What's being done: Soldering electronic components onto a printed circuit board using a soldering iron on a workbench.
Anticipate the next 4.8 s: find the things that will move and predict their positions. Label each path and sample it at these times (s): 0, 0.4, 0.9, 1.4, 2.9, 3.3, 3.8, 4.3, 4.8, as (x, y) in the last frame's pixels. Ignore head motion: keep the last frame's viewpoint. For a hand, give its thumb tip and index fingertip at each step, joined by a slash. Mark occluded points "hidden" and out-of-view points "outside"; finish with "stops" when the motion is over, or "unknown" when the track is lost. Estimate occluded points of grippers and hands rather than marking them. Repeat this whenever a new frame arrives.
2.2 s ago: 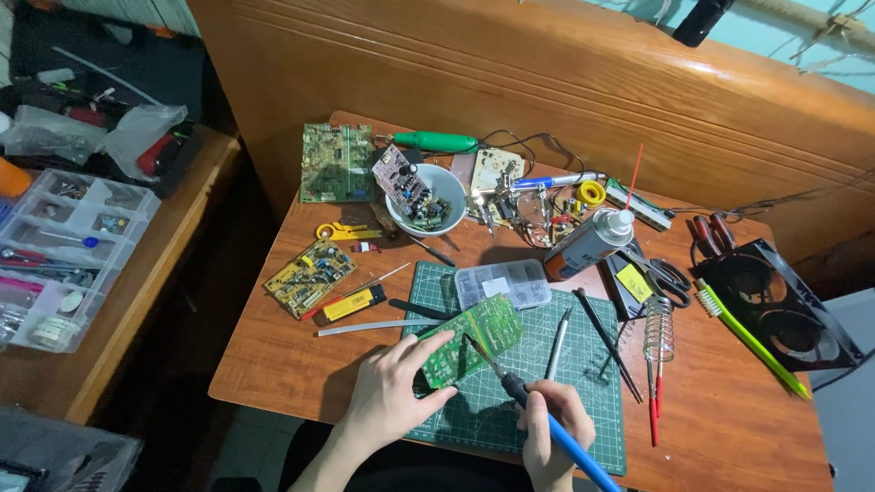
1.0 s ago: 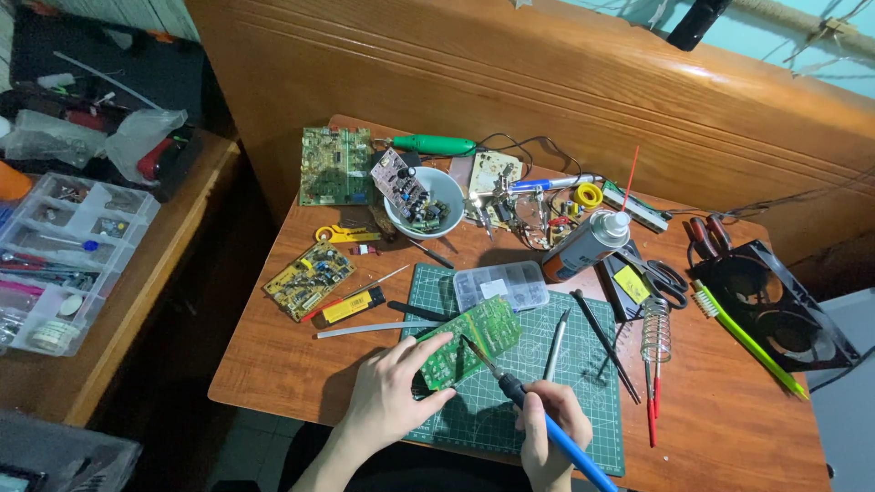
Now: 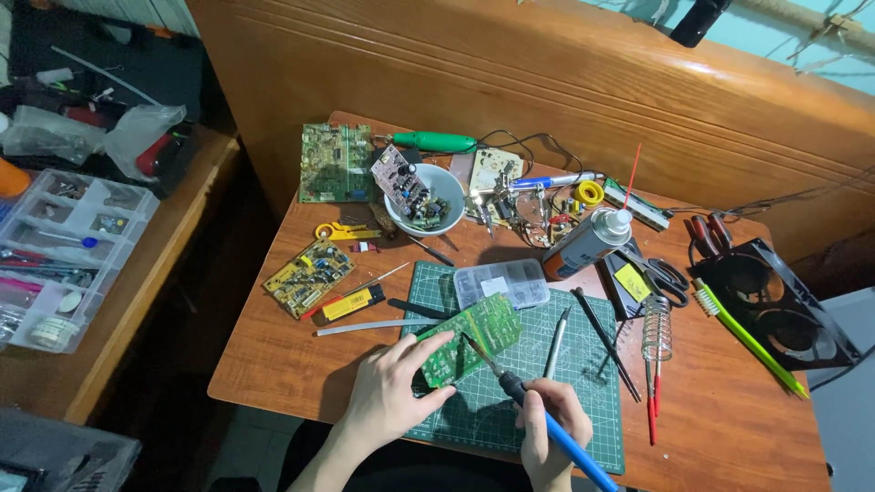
blue-handled soldering iron: (539, 411) (539, 411) (538, 410) (546, 422) (547, 430) (548, 431) (546, 429) (546, 424) (573, 401)
right hand: (533, 390)/(526, 387) (533, 390)/(526, 387) (532, 390)/(526, 387) (537, 395)/(530, 392) (549, 414)/(536, 413) (549, 414)/(538, 413) (548, 409)/(536, 411) (553, 406)/(538, 408) (573, 399)/(576, 379)

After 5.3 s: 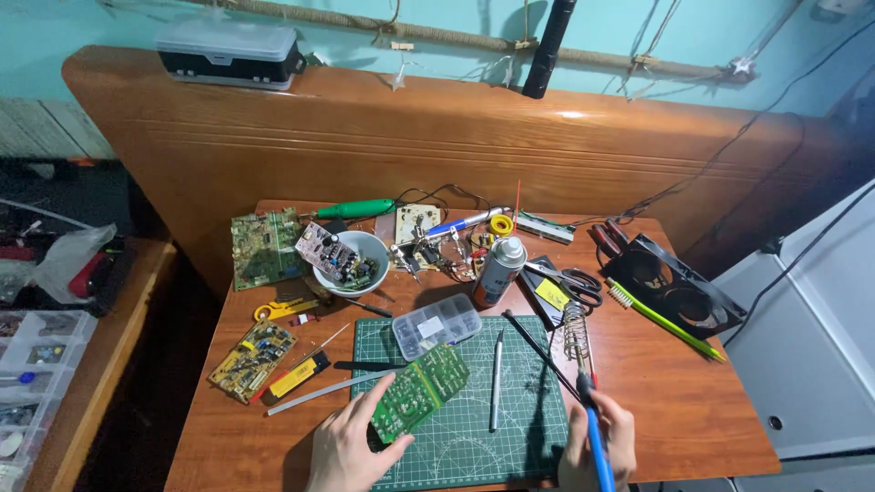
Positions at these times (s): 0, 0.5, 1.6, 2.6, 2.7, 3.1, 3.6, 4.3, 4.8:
blue-handled soldering iron: (591, 414) (598, 373) stops
thin black brush: (541, 357) (541, 357) hidden (463, 443) (455, 435) (450, 434) (456, 431) (460, 437) (465, 439)
right hand: (580, 403)/(591, 395) (548, 412)/(562, 379) (514, 394)/(489, 379) (494, 446)/(484, 461) (484, 430)/(462, 440) (468, 418)/(445, 439) (475, 420)/(447, 437) (483, 425)/(448, 441) (489, 432)/(456, 445)

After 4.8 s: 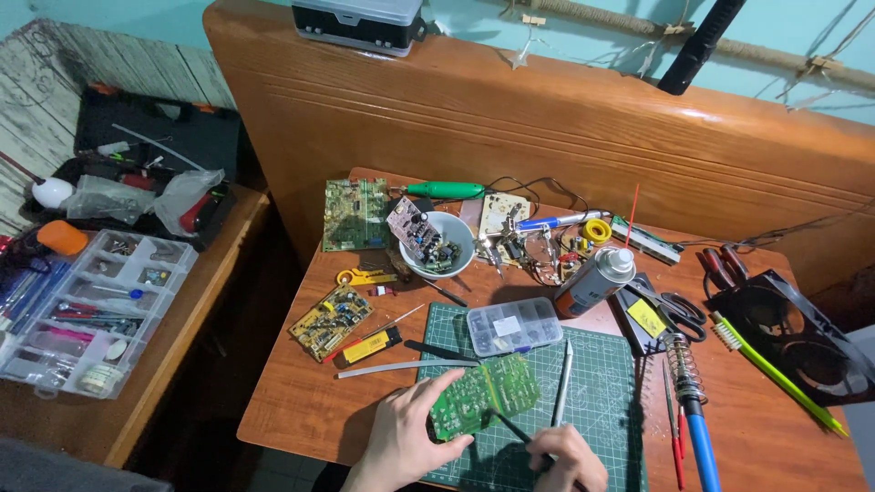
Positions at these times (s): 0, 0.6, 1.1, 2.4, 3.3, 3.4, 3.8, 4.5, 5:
thin black brush: (536, 448) (539, 455) (539, 468) (538, 453) (520, 445) (525, 452) (527, 453) (520, 454) (512, 436)
right hand: (570, 450)/(524, 451) (580, 466)/(528, 461) (580, 462)/(529, 472) (571, 450)/(526, 453) (537, 442)/(507, 444) (553, 445)/(512, 453) (560, 450)/(517, 455) (546, 444)/(507, 462) (525, 438)/(501, 446)

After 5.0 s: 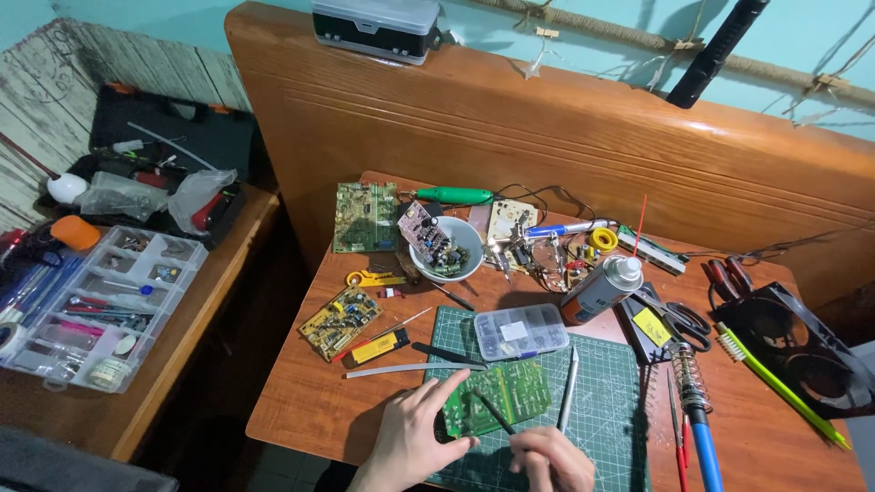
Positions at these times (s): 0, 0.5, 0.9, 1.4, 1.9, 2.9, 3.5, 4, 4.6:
green printed circuit board: (496, 399) (496, 400) (496, 400) (496, 400) (496, 400) (495, 398) (496, 398) (498, 399) (518, 385)
thin black brush: (520, 440) (524, 456) (530, 462) (527, 460) (527, 464) (517, 448) (525, 459) (603, 413) (616, 412)
left hand: (475, 441)/(466, 366) (477, 442)/(468, 368) (476, 441)/(469, 368) (476, 441)/(467, 366) (476, 440)/(469, 366) (475, 439)/(467, 365) (477, 440)/(469, 365) (480, 438)/(472, 365) (495, 419)/(486, 359)
right hand: (533, 441)/(508, 449) (544, 455)/(512, 470) (560, 457)/(519, 477) (553, 456)/(519, 478) (547, 454)/(511, 471) (534, 441)/(505, 461) (548, 462)/(521, 467) (599, 447)/(594, 423) (614, 432)/(607, 403)

